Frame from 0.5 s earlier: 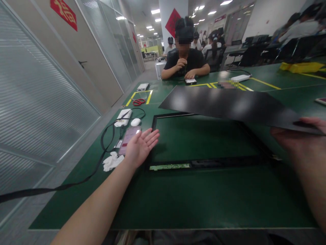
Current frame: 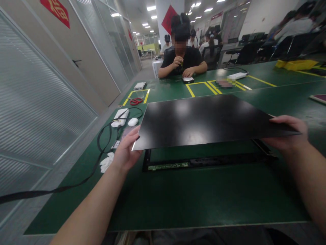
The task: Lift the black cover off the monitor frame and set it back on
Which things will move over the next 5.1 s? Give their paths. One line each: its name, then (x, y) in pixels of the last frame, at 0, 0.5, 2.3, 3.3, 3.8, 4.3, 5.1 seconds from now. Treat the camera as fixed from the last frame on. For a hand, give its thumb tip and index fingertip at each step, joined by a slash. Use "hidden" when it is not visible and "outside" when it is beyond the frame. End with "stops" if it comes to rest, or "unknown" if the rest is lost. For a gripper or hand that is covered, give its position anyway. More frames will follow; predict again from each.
black flat cover panel: (201, 121) (187, 124) (193, 132) (198, 134) stops
left hand: (141, 134)/(145, 125) (137, 137)/(141, 122) (148, 143)/(148, 132) (157, 145)/(154, 137) (158, 145)/(155, 133) stops
right hand: (268, 116)/(251, 112) (251, 125)/(246, 121) (254, 124)/(251, 122) (252, 127)/(249, 126) stops

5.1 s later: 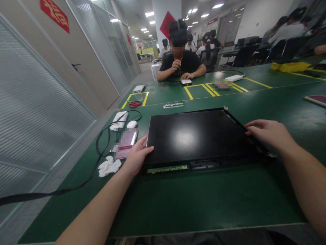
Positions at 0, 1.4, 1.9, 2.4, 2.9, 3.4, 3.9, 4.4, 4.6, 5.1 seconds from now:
left hand: (157, 148)/(154, 135) (157, 147)/(153, 134) (157, 147)/(154, 133) (157, 148)/(154, 134) (154, 147)/(151, 135) (156, 150)/(153, 139) (156, 150)/(154, 140) (157, 151)/(154, 136) (158, 155)/(156, 137) (152, 165)/(159, 149)

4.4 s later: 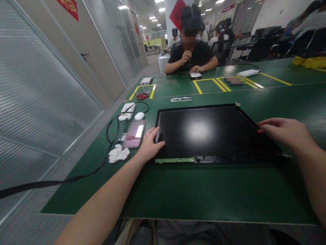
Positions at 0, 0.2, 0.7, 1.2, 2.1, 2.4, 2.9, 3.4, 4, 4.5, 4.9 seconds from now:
left hand: (164, 143)/(161, 128) (165, 147)/(164, 129) (159, 155)/(166, 141) (159, 156)/(168, 148) (160, 154)/(169, 149) (159, 154)/(169, 148) (157, 140)/(158, 133) (156, 140)/(160, 132) (156, 135)/(152, 126) (159, 134)/(155, 127) (160, 132)/(163, 128)
right hand: (263, 126)/(259, 127) (264, 126)/(260, 127) (263, 127)/(259, 127) (264, 127)/(260, 128) (264, 127)/(260, 128) (264, 127)/(261, 128) (263, 125)/(260, 126) (258, 131)/(252, 128) (265, 135)/(253, 128) stops

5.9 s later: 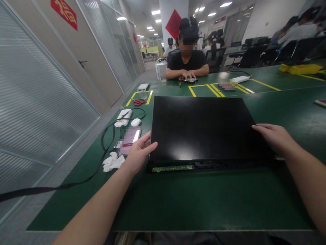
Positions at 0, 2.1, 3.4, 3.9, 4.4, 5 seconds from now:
black flat cover panel: (203, 127) (285, 113) hidden (269, 109) (220, 121) (196, 129)
left hand: (159, 144)/(158, 129) (163, 154)/(165, 144) (163, 154)/(163, 144) (161, 147)/(161, 137) (145, 133)/(153, 131) (147, 142)/(151, 124)
right hand: (251, 127)/(252, 128) (307, 120)/(304, 113) unknown

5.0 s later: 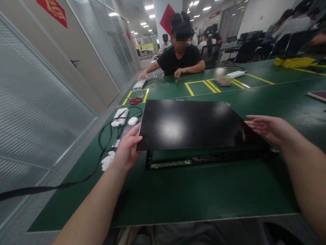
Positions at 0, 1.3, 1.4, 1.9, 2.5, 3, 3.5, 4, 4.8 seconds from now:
black flat cover panel: (193, 125) (196, 129) stops
left hand: (144, 139)/(148, 121) (152, 142)/(154, 127) (152, 142)/(155, 128) (153, 143)/(156, 129) (158, 143)/(156, 129) (158, 143)/(156, 130) stops
right hand: (253, 123)/(247, 118) (251, 123)/(250, 121) (250, 123)/(249, 122) (247, 125)/(245, 125) stops

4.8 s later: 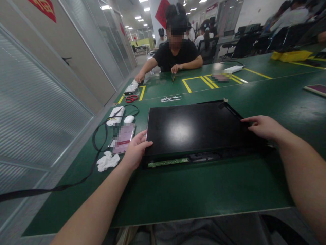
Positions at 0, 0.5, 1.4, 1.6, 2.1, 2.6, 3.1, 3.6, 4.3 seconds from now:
left hand: (155, 143)/(152, 130) (155, 144)/(152, 131) (153, 142)/(152, 130) (152, 143)/(150, 133) (154, 147)/(152, 138) (154, 146)/(152, 138) (154, 145)/(151, 139) (156, 148)/(153, 135) (150, 161)/(156, 144)

